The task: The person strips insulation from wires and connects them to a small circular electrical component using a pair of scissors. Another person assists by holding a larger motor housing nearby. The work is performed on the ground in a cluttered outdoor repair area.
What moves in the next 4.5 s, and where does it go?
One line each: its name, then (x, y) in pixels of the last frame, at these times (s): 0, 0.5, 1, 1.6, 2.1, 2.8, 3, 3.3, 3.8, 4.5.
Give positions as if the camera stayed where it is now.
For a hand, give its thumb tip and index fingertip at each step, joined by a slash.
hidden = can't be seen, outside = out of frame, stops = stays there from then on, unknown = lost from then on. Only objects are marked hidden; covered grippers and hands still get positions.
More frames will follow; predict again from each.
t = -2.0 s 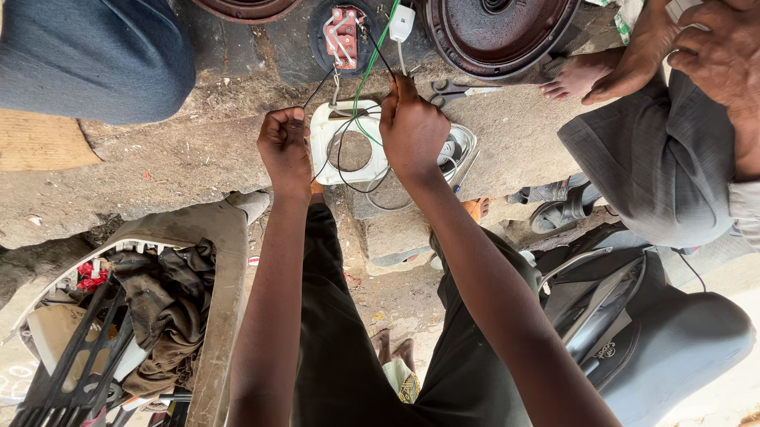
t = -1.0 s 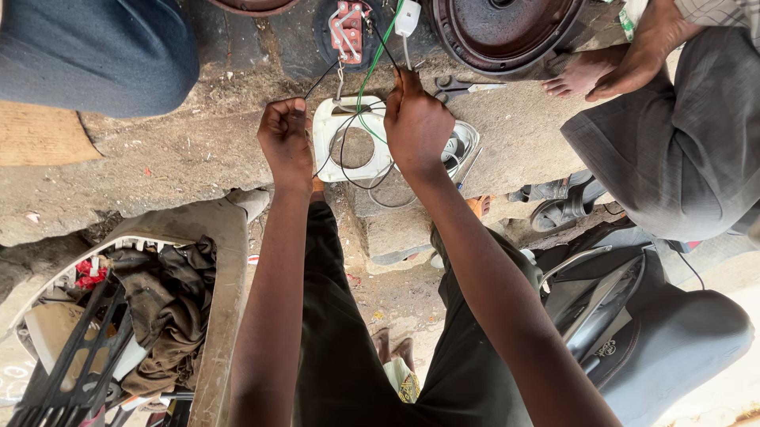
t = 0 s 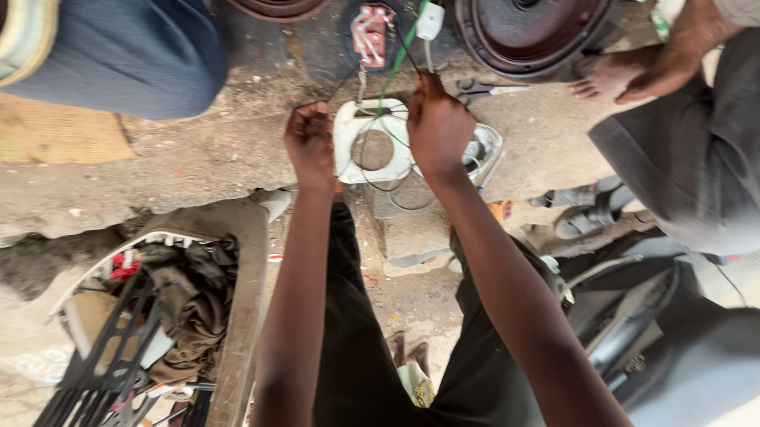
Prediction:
black test probe lead: (338, 89) (335, 87) (341, 89) (339, 91) (338, 91) (333, 95) (331, 106) (327, 115) (407, 196) (400, 196)
black test probe lead: (408, 55) (407, 54) (410, 57) (410, 61) (408, 61) (385, 108) (379, 110) (385, 121) (438, 195) (420, 214)
left hand: (327, 116)/(326, 109) (323, 111)/(324, 110) (326, 108)/(327, 109) (325, 110)/(326, 111) (323, 108)/(325, 112) (318, 119)/(323, 121) (316, 131)/(325, 128) (309, 148)/(320, 144) (430, 197)/(427, 194) (407, 210)/(408, 209)
right hand: (421, 92)/(421, 80) (420, 90)/(418, 82) (423, 89)/(421, 84) (422, 93)/(421, 85) (420, 94)/(419, 87) (401, 119)/(399, 114) (398, 130)/(399, 129) (409, 137)/(408, 136) (453, 196)/(440, 197) (421, 229)/(420, 222)

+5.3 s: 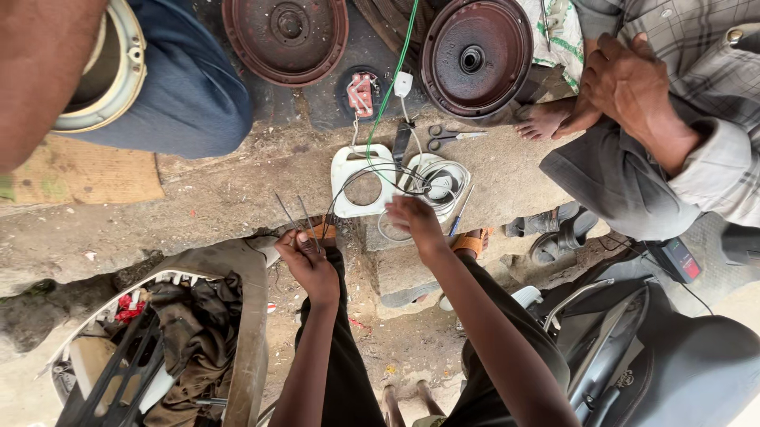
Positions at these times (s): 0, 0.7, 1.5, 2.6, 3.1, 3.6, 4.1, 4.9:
black test probe lead: (286, 212) (291, 214) (301, 214) (302, 206) (308, 203) (335, 207) (347, 200) (337, 202)
black test probe lead: (305, 213) (309, 217) (317, 221) (312, 212) (318, 214) (357, 213) (364, 214) (375, 231)
white plug with cord: (403, 84) (403, 84) (403, 84) (403, 84) (395, 169) hidden hidden (357, 143)
flat dark metal strip: (401, 141) (401, 141) (401, 141) (380, 129) (362, 148) (370, 155) (379, 161) (379, 161)
left hand: (304, 237)/(303, 236) (300, 241)/(303, 241) (310, 239)/(309, 243) (310, 231)/(308, 236) (315, 229)/(313, 234) (355, 218)/(350, 222) (352, 225)/(347, 229) (333, 227)/(334, 231)
right hand: (399, 198)/(393, 199) (376, 279)/(377, 264) (362, 275)/(364, 264) (393, 154)/(392, 146) (388, 180)/(389, 168) (369, 238)/(367, 234) (369, 238)/(370, 238) (388, 250)/(386, 254)

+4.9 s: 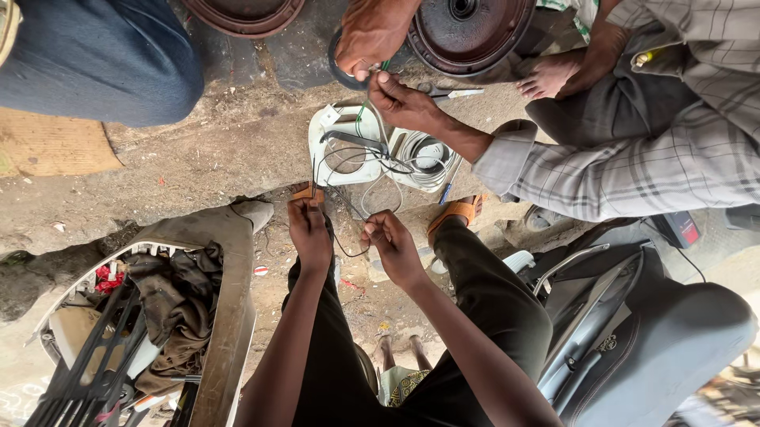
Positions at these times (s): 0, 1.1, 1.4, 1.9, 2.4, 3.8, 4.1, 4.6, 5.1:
black test probe lead: (313, 178) (318, 215) (285, 223) (269, 230) (281, 230) (293, 214) (287, 212) (277, 219) (266, 227)
black test probe lead: (353, 208) (331, 218) (325, 211) (289, 221) (302, 226) (313, 211) (311, 214) (312, 218) (311, 229)
white plug with cord: (329, 116) (329, 116) (329, 116) hidden hidden (352, 142) (333, 140) (308, 172) (311, 169)
flat dark metal strip: (353, 139) (353, 139) (353, 139) (355, 133) (333, 181) (353, 168) (316, 171) (293, 165) (307, 190)
left hand: (311, 205)/(313, 209) (323, 240)/(336, 240) (303, 235)/(318, 232) (288, 245)/(301, 244) (295, 245)/(310, 245) (296, 220)/(305, 220) (293, 217)/(300, 215) (290, 215)/(302, 213) (282, 241)/(302, 237)
right hand: (368, 227)/(366, 231) (342, 235)/(344, 235) (332, 243)/(332, 236) (353, 150)/(358, 147) (373, 197)/(372, 194) (370, 193)/(372, 191) (357, 195)/(359, 192) (343, 222)/(343, 217) (348, 222)/(348, 217)

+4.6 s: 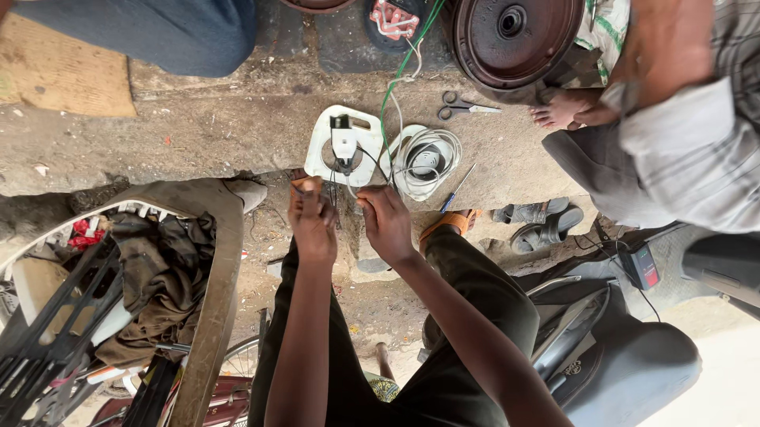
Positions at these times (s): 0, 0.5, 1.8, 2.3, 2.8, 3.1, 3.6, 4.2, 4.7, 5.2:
black test probe lead: (297, 187) (286, 193) (334, 162) (366, 161) (389, 155) (395, 154) (394, 130) (167, 197) (217, 214) (291, 197)
black test probe lead: (331, 192) (328, 202) (345, 167) (382, 169) (399, 156) (403, 159) (403, 131) (187, 197) (230, 214) (308, 193)
white plug with cord: (344, 142) (349, 139) (360, 159) (478, 153) (543, 200) (634, 312) (485, 219) (349, 133) (207, 71) (207, 71)
flat dark metal strip: (342, 128) (349, 155) (358, 178) (382, 174) (401, 147) (396, 148) (390, 120) (332, 173) stops
left hand: (311, 185)/(322, 185) (298, 210)/(318, 209) (343, 175)/(350, 175) (378, 179)/(384, 176) (399, 164)/(401, 162) (404, 163)/(406, 161) (407, 145)/(405, 138) (186, 206)/(205, 199) (220, 217)/(232, 220) (294, 204)/(322, 201)
right hand: (362, 200)/(364, 194) (367, 200)/(369, 196) (371, 185)/(375, 179) (460, 174)/(455, 167) (504, 242)/(500, 223) (607, 359)/(610, 321) (642, 279)/(641, 261) (377, 183)/(379, 166) (296, 60)/(308, 41) (320, 200)/(322, 189)

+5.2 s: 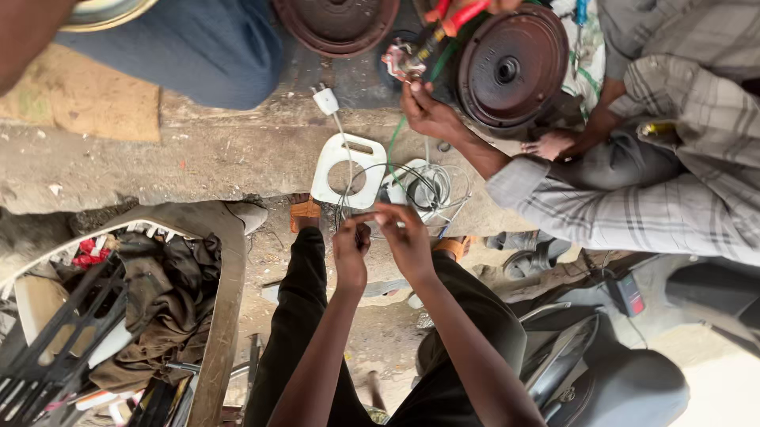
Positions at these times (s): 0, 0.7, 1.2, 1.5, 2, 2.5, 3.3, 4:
black test probe lead: (343, 217) (340, 232) (350, 227) (348, 218) (343, 203) (346, 163) (324, 143) (312, 186)
black test probe lead: (362, 215) (363, 223) (387, 216) (382, 205) (375, 186) (396, 162) (384, 130) (371, 174)
left hand: (346, 224)/(371, 223) (366, 244)/(370, 236) (359, 250)/(359, 246) (343, 237)/(347, 243) (341, 224)/(350, 221) (349, 191)/(354, 184) (328, 169)/(326, 149) (315, 210)/(317, 207)
right hand: (377, 222)/(378, 212) (369, 237)/(371, 233) (391, 222)/(391, 226) (412, 225)/(410, 229) (392, 211)/(388, 204) (412, 185)/(410, 173) (393, 158)/(393, 143) (389, 195)/(386, 192)

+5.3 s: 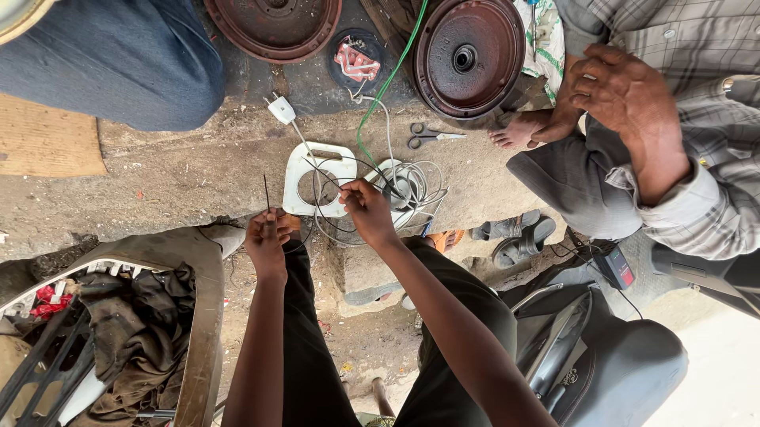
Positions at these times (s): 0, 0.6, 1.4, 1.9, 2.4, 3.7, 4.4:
black test probe lead: (267, 195) (281, 137) (286, 98) (283, 100) (305, 154) (277, 111) (272, 109)
black test probe lead: (324, 173) (325, 117) (321, 74) (323, 76) (383, 128) (379, 99) (374, 98)
left hand: (271, 213)/(275, 214) (284, 158)/(284, 146) (282, 122)/(288, 121) (281, 124)/(285, 122) (305, 167)/(312, 160) (274, 134)/(277, 137) (270, 132)/(274, 135)
right hand: (346, 193)/(344, 191) (342, 126)/(335, 113) (343, 82)/(339, 74) (345, 85)/(342, 78) (407, 135)/(402, 123) (394, 120)/(392, 114) (389, 118)/(387, 112)

